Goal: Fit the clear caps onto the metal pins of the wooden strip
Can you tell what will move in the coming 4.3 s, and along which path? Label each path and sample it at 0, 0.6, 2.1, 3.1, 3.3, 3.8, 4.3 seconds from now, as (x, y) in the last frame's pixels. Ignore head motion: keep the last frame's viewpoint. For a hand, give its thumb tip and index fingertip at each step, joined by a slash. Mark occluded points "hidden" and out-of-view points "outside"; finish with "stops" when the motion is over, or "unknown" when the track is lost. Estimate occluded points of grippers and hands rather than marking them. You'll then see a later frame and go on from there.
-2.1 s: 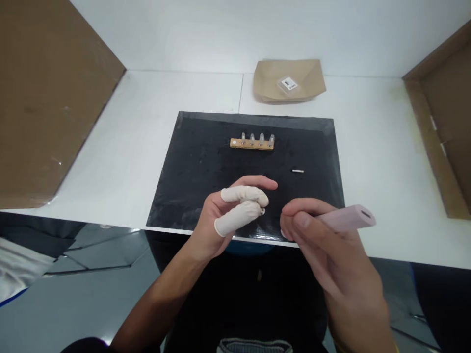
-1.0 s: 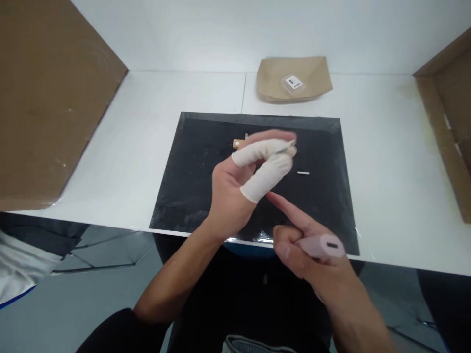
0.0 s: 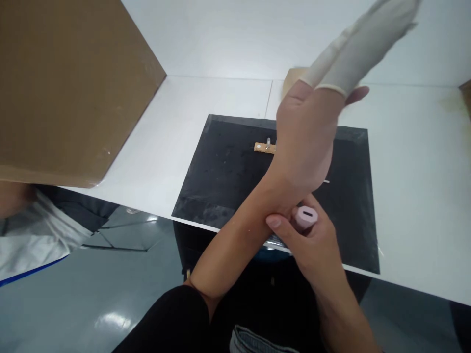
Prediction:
pink pen-shaped tool: (305, 218) (338, 220) (336, 267) (307, 237) (311, 236) (332, 259) (342, 249)
small clear cap: (412, 22) (316, 66) (303, 100) (288, 102) (290, 100) (305, 108) (305, 116)
left hand: (331, 56)/(440, 5) (303, 81)/(318, 69) (284, 101)/(289, 83) (258, 119)/(286, 90) (262, 112)/(295, 87) (288, 124)/(300, 111) (289, 129)/(306, 110)
right hand: (271, 209)/(284, 193) (326, 214)/(316, 194) (381, 279)/(296, 220) (297, 240)/(299, 209) (299, 239)/(301, 212) (334, 269)/(314, 252) (326, 250)/(326, 243)

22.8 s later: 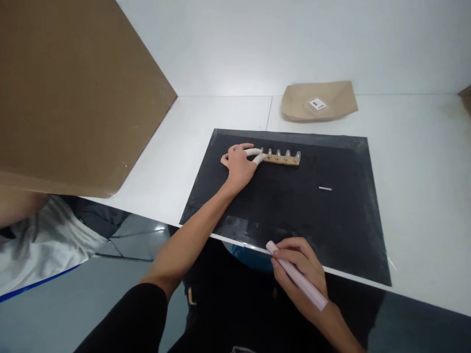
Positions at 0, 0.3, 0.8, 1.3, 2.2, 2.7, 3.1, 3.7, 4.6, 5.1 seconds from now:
pink pen-shaped tool: (297, 276) (301, 274) (279, 308) (253, 336) outside (222, 286) (247, 277) (311, 237) (319, 188) (316, 182)
left hand: (261, 155)/(261, 153) (261, 166)/(252, 150) (281, 136)/(282, 111) (307, 113)/(307, 66) (300, 106)/(312, 51) (310, 96)/(327, 121) (316, 97)/(312, 111) (311, 113)/(313, 106) (245, 142)/(245, 123) (245, 142)/(244, 122)
right hand: (276, 259)/(272, 257) (279, 259)/(276, 256) (258, 276)/(249, 270) (238, 287)/(234, 285) (221, 304)/(208, 310) (222, 257)/(218, 247) (243, 246)/(244, 237) (294, 227)/(297, 215) (311, 177)/(311, 173) (304, 172)/(312, 169)

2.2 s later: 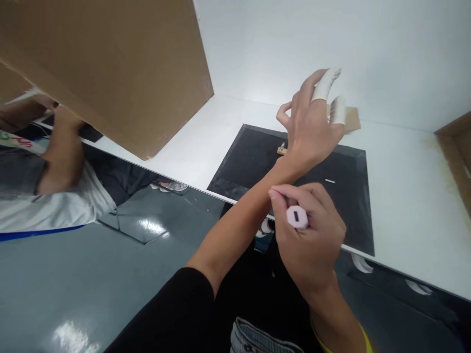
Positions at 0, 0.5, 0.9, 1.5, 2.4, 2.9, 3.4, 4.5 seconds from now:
pink pen-shaped tool: (297, 217) (263, 208) (277, 210) (320, 202) (325, 178) (323, 174) (324, 173) (320, 160)
left hand: (331, 102)/(343, 72) (337, 98)/(343, 119) (339, 101)/(332, 115) (332, 113)/(332, 112) (269, 137)/(272, 122) stops
right hand: (279, 193)/(271, 194) (266, 188)/(261, 184) (276, 190)/(276, 186) (309, 192)/(309, 189) (320, 169)/(320, 168) (316, 164)/(321, 165) (312, 162)/(315, 161) (310, 162)/(323, 133)

